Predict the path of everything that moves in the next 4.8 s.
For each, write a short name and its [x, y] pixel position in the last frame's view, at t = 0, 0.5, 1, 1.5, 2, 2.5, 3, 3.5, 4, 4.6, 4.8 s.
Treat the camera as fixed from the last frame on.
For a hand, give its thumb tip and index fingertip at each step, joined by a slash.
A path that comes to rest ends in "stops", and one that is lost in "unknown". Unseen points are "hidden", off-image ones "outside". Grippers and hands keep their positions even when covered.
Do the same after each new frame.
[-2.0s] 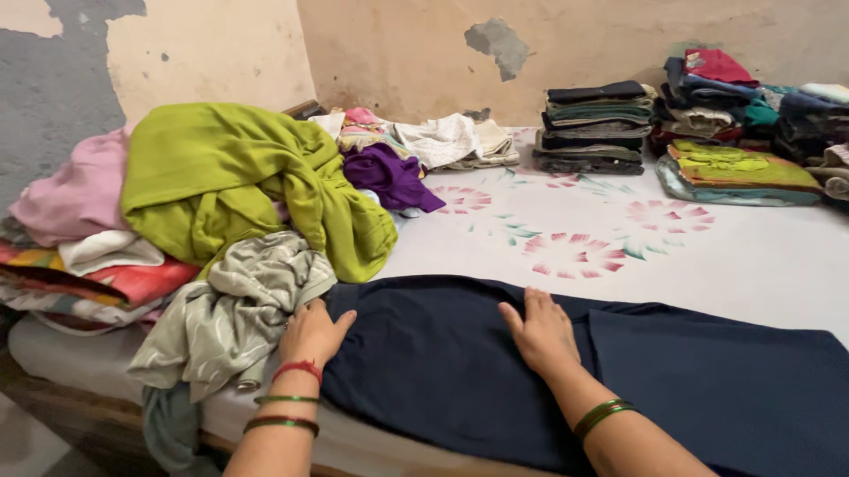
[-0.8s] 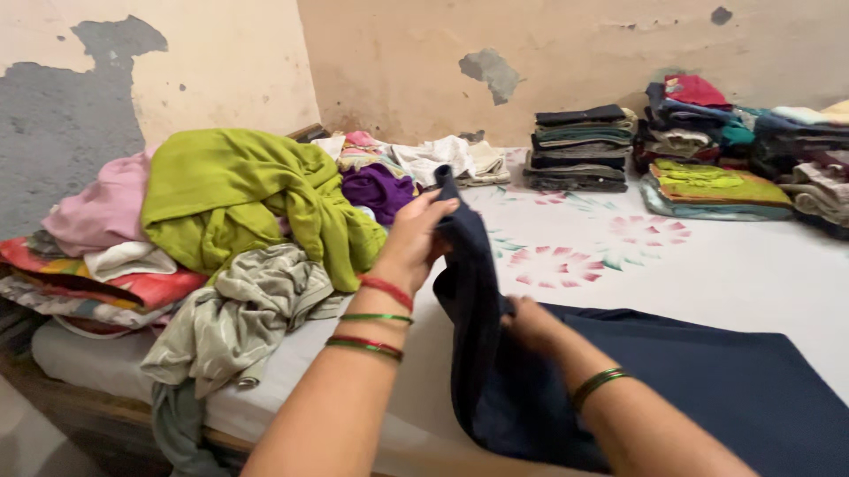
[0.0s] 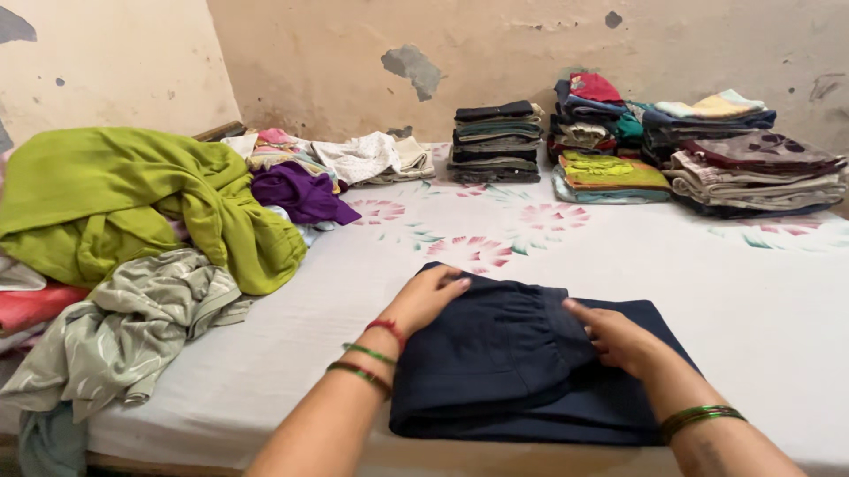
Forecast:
navy blue pants: [524, 364] [570, 358] [562, 361] [549, 363] [556, 371] [556, 371] [557, 376] [552, 368] [550, 368] [543, 362] [543, 365]
left hand: [464, 283]/[457, 273] [487, 346]/[476, 310] [482, 333]/[473, 314] [491, 281]/[488, 273] [507, 284]/[496, 284] [566, 313]/[559, 286] [583, 330]/[575, 303] [559, 307]/[554, 302] [582, 322]/[560, 297] [627, 376]/[599, 327] [633, 378]/[599, 327]
right hand: [570, 309]/[573, 325] [669, 323]/[665, 316] [672, 335]/[681, 312] [610, 319]/[622, 301] [614, 326]/[627, 304] [614, 326]/[626, 303] [629, 361]/[625, 343] [615, 417]/[606, 409] [637, 355]/[628, 352] [671, 356]/[673, 344] [655, 337]/[684, 335]

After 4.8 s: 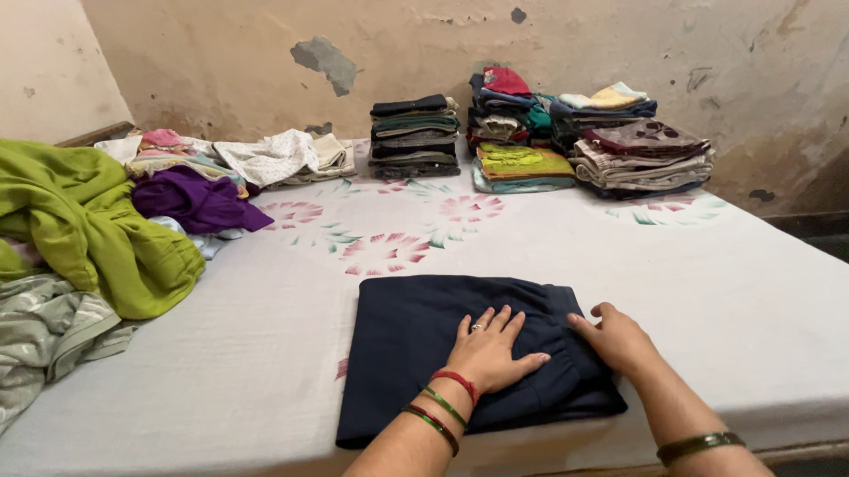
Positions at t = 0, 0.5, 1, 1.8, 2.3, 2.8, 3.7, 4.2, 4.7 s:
navy blue pants: [471, 355] [470, 354] [565, 218] [470, 334] [459, 358] [456, 356] [458, 360] [459, 355] [461, 351]
left hand: [547, 359]/[519, 312] [534, 348]/[510, 309] [513, 164]/[539, 154] [291, 284]/[318, 283] [368, 313]/[346, 309] [359, 299]/[346, 292] [374, 300]/[362, 291] [370, 295]/[361, 284] [427, 333]/[401, 298]
right hand: [571, 316]/[597, 311] [569, 308]/[548, 327] [550, 83]/[527, 77] [346, 321]/[346, 310] [513, 308]/[518, 293] [499, 324]/[508, 297] [495, 313]/[503, 291] [496, 315]/[504, 293] [469, 317]/[469, 287]

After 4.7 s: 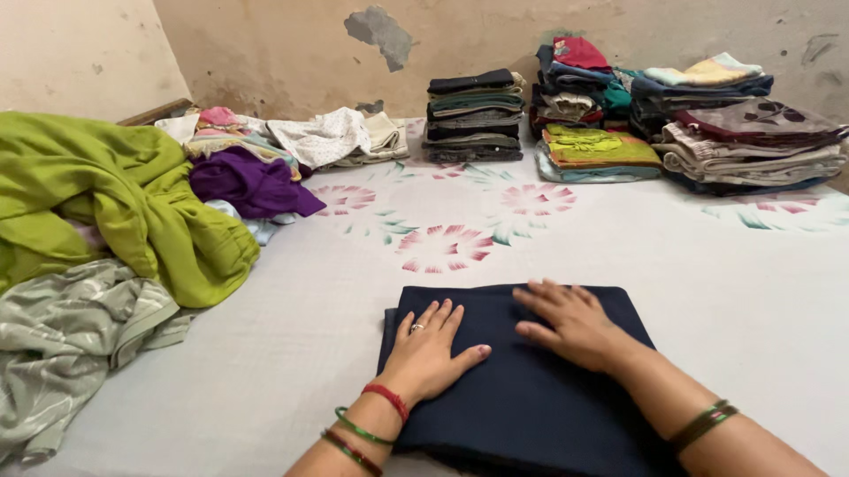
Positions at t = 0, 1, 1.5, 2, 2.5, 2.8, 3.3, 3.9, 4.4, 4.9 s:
navy blue pants: [524, 374] [509, 383] [518, 381] [518, 378] [523, 320] [509, 275] [485, 214] [467, 192] [463, 198] [462, 185]
left hand: [485, 351]/[455, 307] [389, 353]/[363, 335] [399, 347]/[391, 322] [415, 365]/[398, 318] [417, 307]/[404, 258] [418, 270]/[405, 231] [418, 222]/[407, 194] [415, 200]/[406, 177] [413, 208]/[406, 195] [413, 211]/[384, 199]
right hand: [530, 332]/[529, 297] [627, 359]/[652, 342] [629, 352]/[627, 330] [616, 357]/[609, 331] [617, 283]/[613, 253] [589, 243]/[587, 219] [542, 196]/[542, 175] [516, 184]/[519, 165] [517, 202]/[527, 185] [522, 214]/[550, 206]

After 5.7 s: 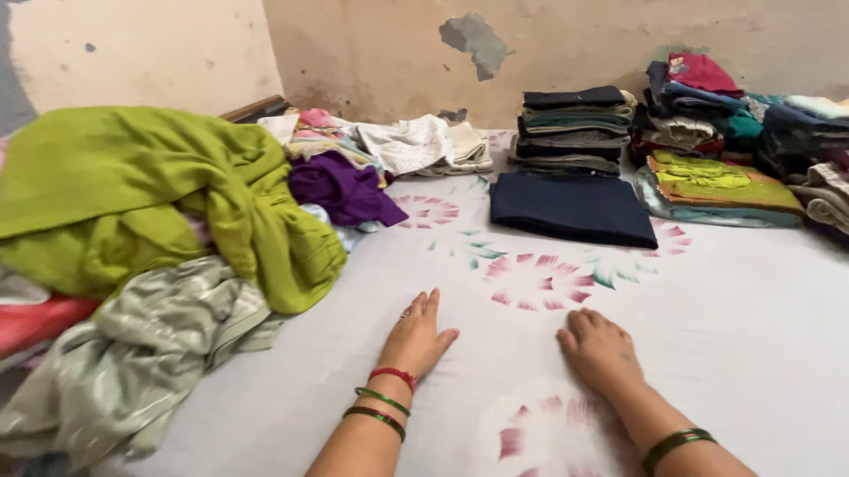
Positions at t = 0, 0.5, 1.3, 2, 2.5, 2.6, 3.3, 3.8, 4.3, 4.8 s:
sage green patterned shirt: [143, 351] [136, 363] [287, 378] [362, 384] [417, 381] [419, 383] [491, 397] [501, 379] [614, 379] [580, 363]
left hand: [454, 334]/[432, 290] [268, 327]/[271, 310] [425, 340]/[426, 331] [496, 365]/[499, 348] [331, 373]/[312, 376] [350, 377]/[328, 386] [515, 401]/[523, 386] [523, 393]/[522, 368] [502, 432]/[497, 350] [437, 302]/[466, 282]
right hand: [563, 332]/[572, 316] [515, 360]/[522, 339] [504, 368]/[515, 340] [538, 362]/[541, 349] [542, 348]/[583, 324] [531, 355]/[567, 328] [560, 420]/[543, 384] [613, 381]/[597, 345] [739, 326]/[697, 287] [736, 335]/[704, 290]

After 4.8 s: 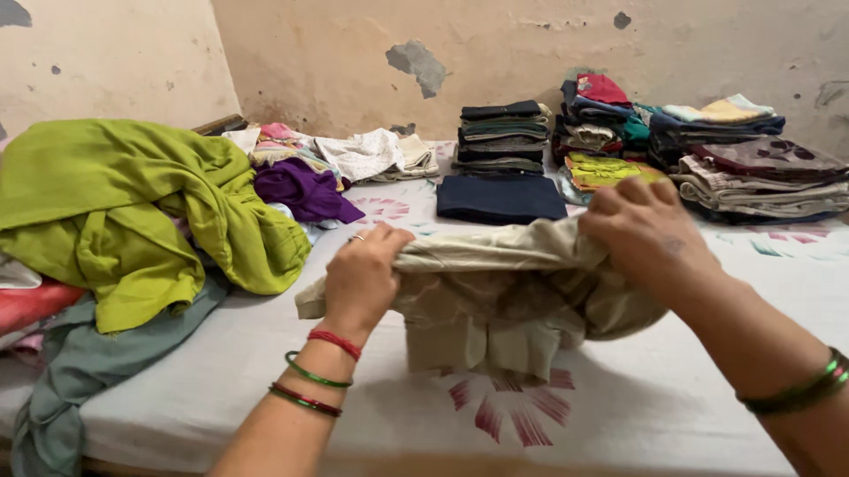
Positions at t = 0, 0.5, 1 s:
sage green patterned shirt: [491, 285] [492, 368] [497, 364]
left hand: [389, 257]/[410, 240] [363, 333]/[382, 323] [446, 285]/[448, 281]
right hand: [604, 265]/[583, 236] [531, 361]/[515, 357] [592, 317]/[596, 296]

